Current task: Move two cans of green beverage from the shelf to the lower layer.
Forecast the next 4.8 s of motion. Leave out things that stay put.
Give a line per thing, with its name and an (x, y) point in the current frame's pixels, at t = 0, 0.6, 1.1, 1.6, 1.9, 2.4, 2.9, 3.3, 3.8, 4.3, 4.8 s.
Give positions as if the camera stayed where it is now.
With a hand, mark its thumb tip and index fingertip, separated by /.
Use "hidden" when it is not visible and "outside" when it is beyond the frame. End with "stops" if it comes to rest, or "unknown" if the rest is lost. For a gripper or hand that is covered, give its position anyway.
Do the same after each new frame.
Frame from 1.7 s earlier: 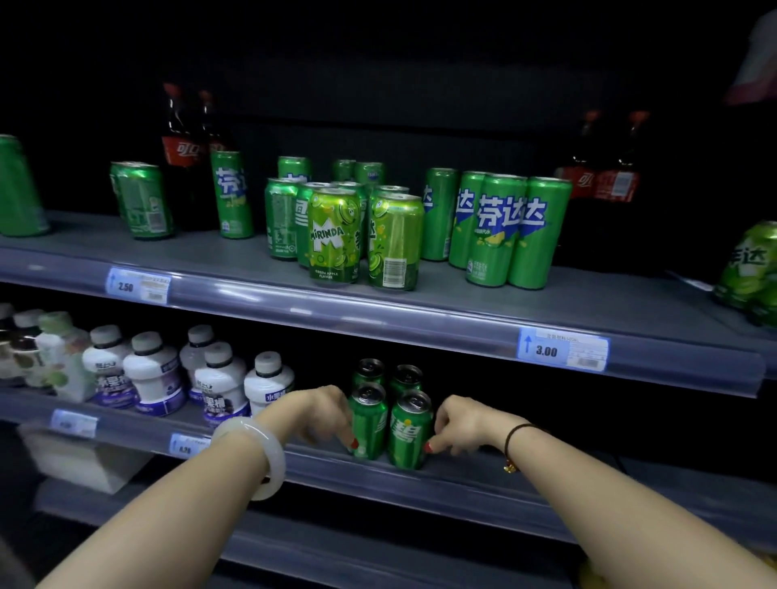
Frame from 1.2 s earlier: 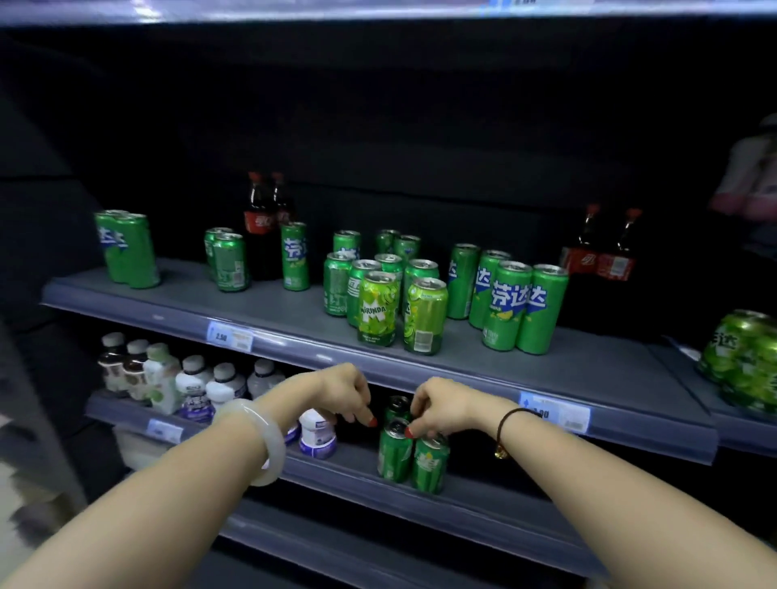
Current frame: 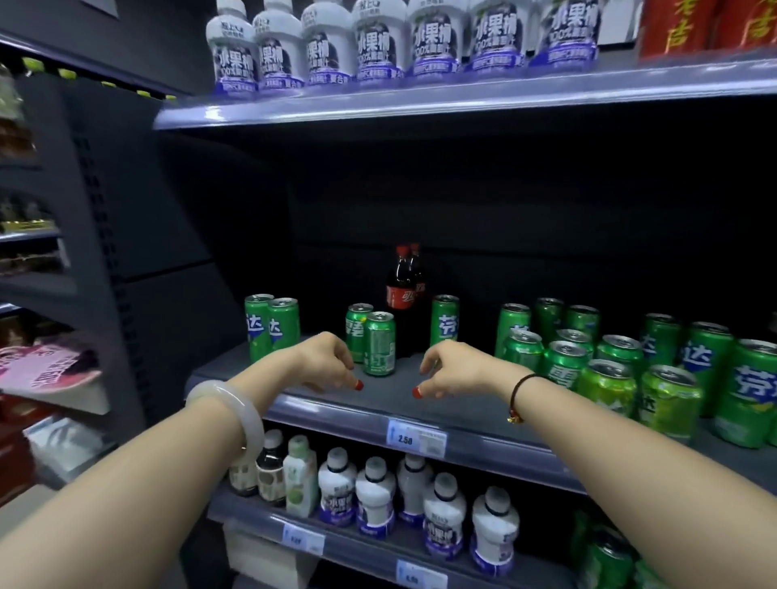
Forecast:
short green Sprite can: (357, 333) (357, 333) (357, 331) (358, 332) (356, 337) (358, 341) (384, 345) (448, 365) (655, 494) outside outside
short green Sprite can: (380, 344) (380, 344) (379, 343) (383, 345) (386, 346) (394, 346) (424, 354) (496, 379) (744, 519) outside outside
left hand: (362, 384)/(353, 369) (348, 333)/(339, 315) (356, 326)/(350, 308) (362, 326)/(357, 312) (360, 330)/(356, 313) (362, 338)/(358, 320) (386, 340)/(389, 322) (454, 357)/(452, 335) (671, 491)/(638, 431) outside outside
right hand: (412, 390)/(420, 373) (388, 335)/(395, 315) (378, 332)/(384, 318) (383, 332)/(385, 320) (384, 332)/(389, 319) (386, 338)/(397, 322) (419, 345)/(431, 326) (492, 369)/(514, 338) (766, 520)/(751, 466) outside outside

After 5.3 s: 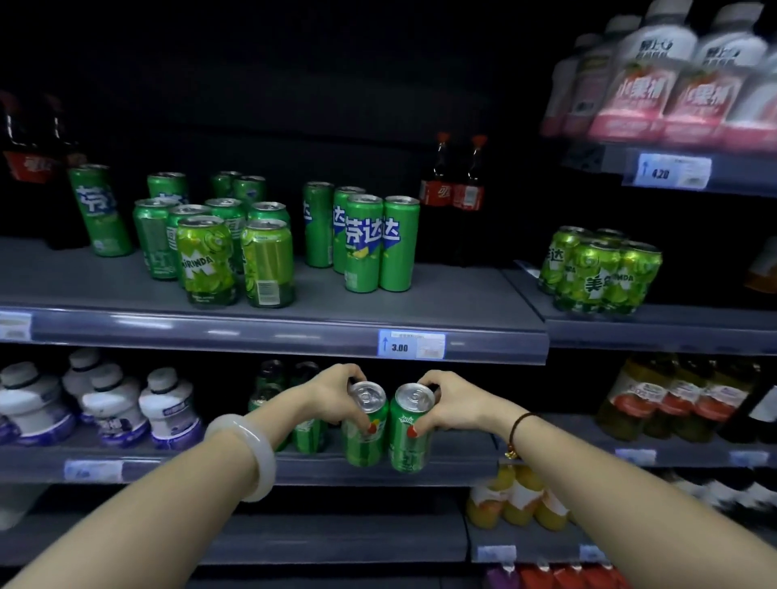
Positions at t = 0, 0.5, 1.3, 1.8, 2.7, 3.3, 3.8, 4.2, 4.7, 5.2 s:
short green Sprite can: (412, 429) (396, 423) stops
tall green Fanta can: (363, 243) (363, 243) (363, 243) (363, 243) (363, 243) (363, 243) (362, 245) (362, 230) (252, 217) outside
tall green Fanta can: (398, 243) (398, 243) (398, 243) (398, 243) (398, 243) (398, 243) (397, 246) (406, 242) (313, 213) (40, 242)
left hand: (371, 429)/(365, 391) (367, 423)/(358, 395) (364, 411)/(356, 386) (345, 411)/(344, 395) (337, 227)/(331, 208) (364, 218)/(356, 190) (372, 230)/(368, 207) (371, 206)/(371, 184) (254, 183)/(251, 161) outside
right hand: (408, 434)/(413, 398) (392, 428)/(395, 397) (391, 419)/(398, 398) (400, 420)/(409, 408) (404, 254)/(417, 248) (406, 227)/(422, 196) (397, 232)/(402, 207) (405, 217)/(402, 197) (299, 180)/(304, 156) outside/(39, 172)

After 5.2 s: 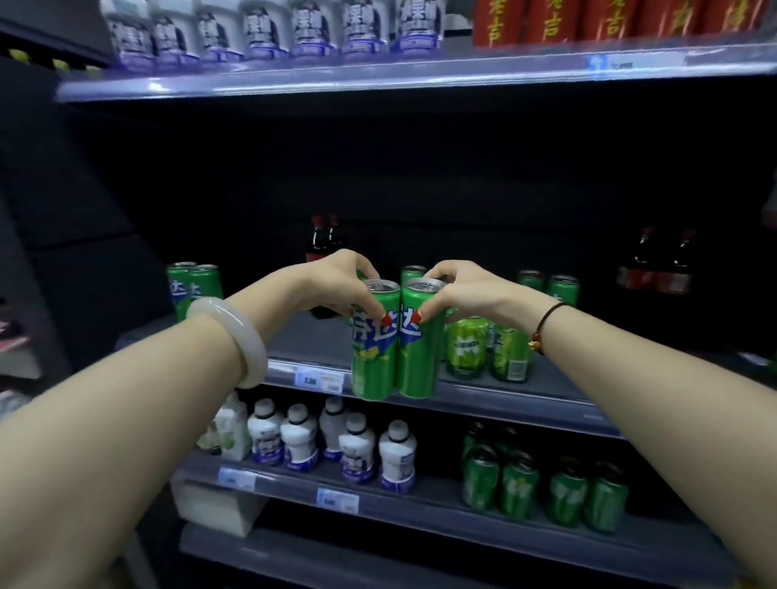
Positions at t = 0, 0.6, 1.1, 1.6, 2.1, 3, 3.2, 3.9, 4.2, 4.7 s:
tall green Fanta can: (375, 340) (250, 315) (196, 306) (145, 307) (158, 301) (168, 302) stops
tall green Fanta can: (420, 338) (289, 313) (233, 303) (187, 308) (197, 305) stops
left hand: (387, 319)/(381, 293) (256, 296)/(256, 273) (197, 290)/(199, 269) (145, 294)/(157, 274) (158, 288)/(161, 269) (160, 300)/(157, 295) (156, 316)/(159, 314) (318, 322)/(322, 314) (371, 320)/(370, 310) (392, 307)/(393, 295)
right hand: (414, 317)/(416, 290) (280, 296)/(286, 273) (221, 288)/(230, 268) (174, 296)/(193, 277) (183, 294)/(207, 276) (191, 305)/(212, 293) (207, 326)/(221, 321) (352, 329)/(374, 313) (411, 319)/(428, 302) (430, 308)/(444, 294)

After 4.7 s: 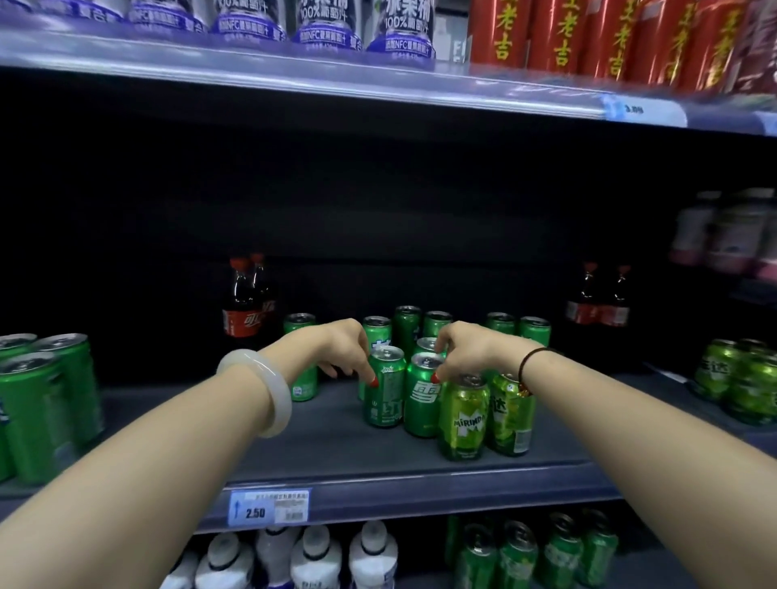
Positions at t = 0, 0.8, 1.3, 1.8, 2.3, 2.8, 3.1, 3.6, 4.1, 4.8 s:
short green Sprite can: (385, 386) (385, 384) (362, 381) (364, 382) (500, 472) (611, 552) outside outside (593, 577) (560, 553)
short green Sprite can: (424, 395) (423, 392) (404, 382) (420, 389) (571, 484) (697, 561) outside (725, 588) (650, 578) (614, 556)
left hand: (378, 380)/(370, 361) (393, 381)/(390, 347) (367, 377)/(364, 343) (380, 373)/(373, 335) (526, 463)/(496, 420) (653, 555)/(600, 494) outside/(656, 555) outside/(645, 547) (618, 583)/(583, 542) (583, 558)/(549, 512)
right hand: (430, 377)/(436, 354) (417, 385)/(427, 353) (395, 373)/(405, 343) (410, 374)/(417, 345) (570, 470)/(551, 423) (702, 554)/(675, 496) outside/(727, 541) outside/(696, 543) (651, 585)/(636, 543) (609, 556)/(595, 517)

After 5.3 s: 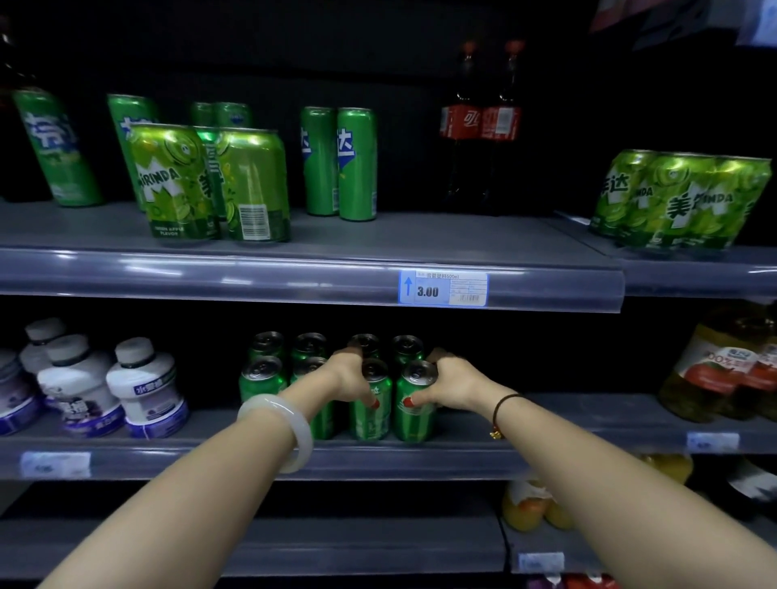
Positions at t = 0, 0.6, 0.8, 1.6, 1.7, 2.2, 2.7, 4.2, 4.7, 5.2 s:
lime-green Mirinda can: (174, 182) (174, 182) (174, 182) (174, 182) (174, 182) (171, 186) (178, 184) outside outside outside
lime-green Mirinda can: (253, 186) (253, 186) (253, 186) (253, 186) (253, 186) (248, 188) (247, 185) outside outside outside
left hand: (381, 401)/(358, 351) (365, 416)/(354, 398) (348, 389)/(344, 375) (146, 192)/(123, 185) (127, 176)/(102, 162) (168, 157)/(186, 139) (174, 167)/(204, 151) outside outside outside
right hand: (404, 401)/(415, 371) (417, 411)/(433, 391) (413, 402)/(421, 384) (272, 184)/(302, 184) (256, 176)/(293, 176) (217, 149)/(275, 124) (225, 169)/(255, 148) outside outside outside

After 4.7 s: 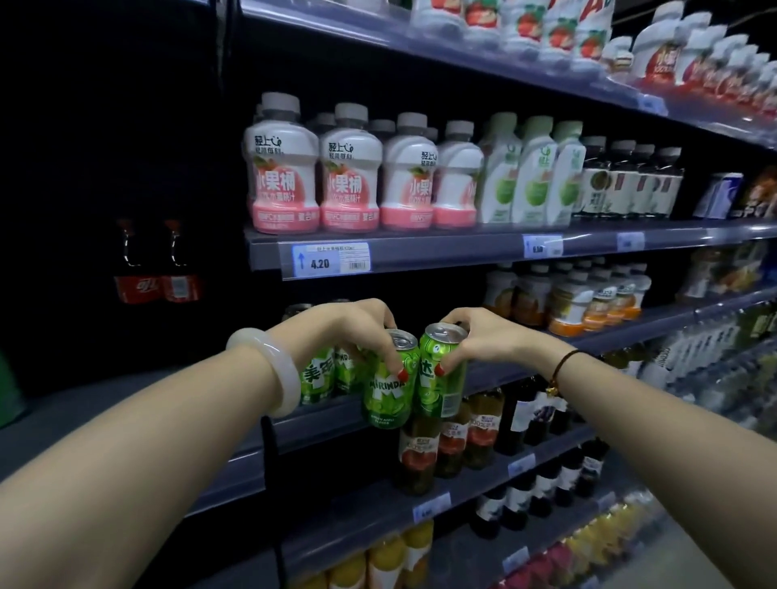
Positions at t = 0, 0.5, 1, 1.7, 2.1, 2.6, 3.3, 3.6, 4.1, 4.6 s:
lime-green Mirinda can: (390, 379) (434, 349) (415, 341) (420, 338) (433, 328) (433, 328) hidden hidden hidden hidden
lime-green Mirinda can: (441, 370) (476, 339) (454, 331) (458, 329) (464, 322) (464, 322) hidden hidden hidden hidden
left hand: (402, 372)/(393, 351) (447, 343)/(422, 316) (425, 336)/(395, 318) (427, 326)/(394, 303) (419, 374)/(409, 370) (275, 409)/(258, 405) outside outside outside outside
right hand: (437, 369)/(437, 337) (465, 347)/(454, 309) (440, 340)/(430, 312) (448, 336)/(445, 317) (454, 369)/(454, 366) (332, 401)/(318, 378) outside outside outside outside

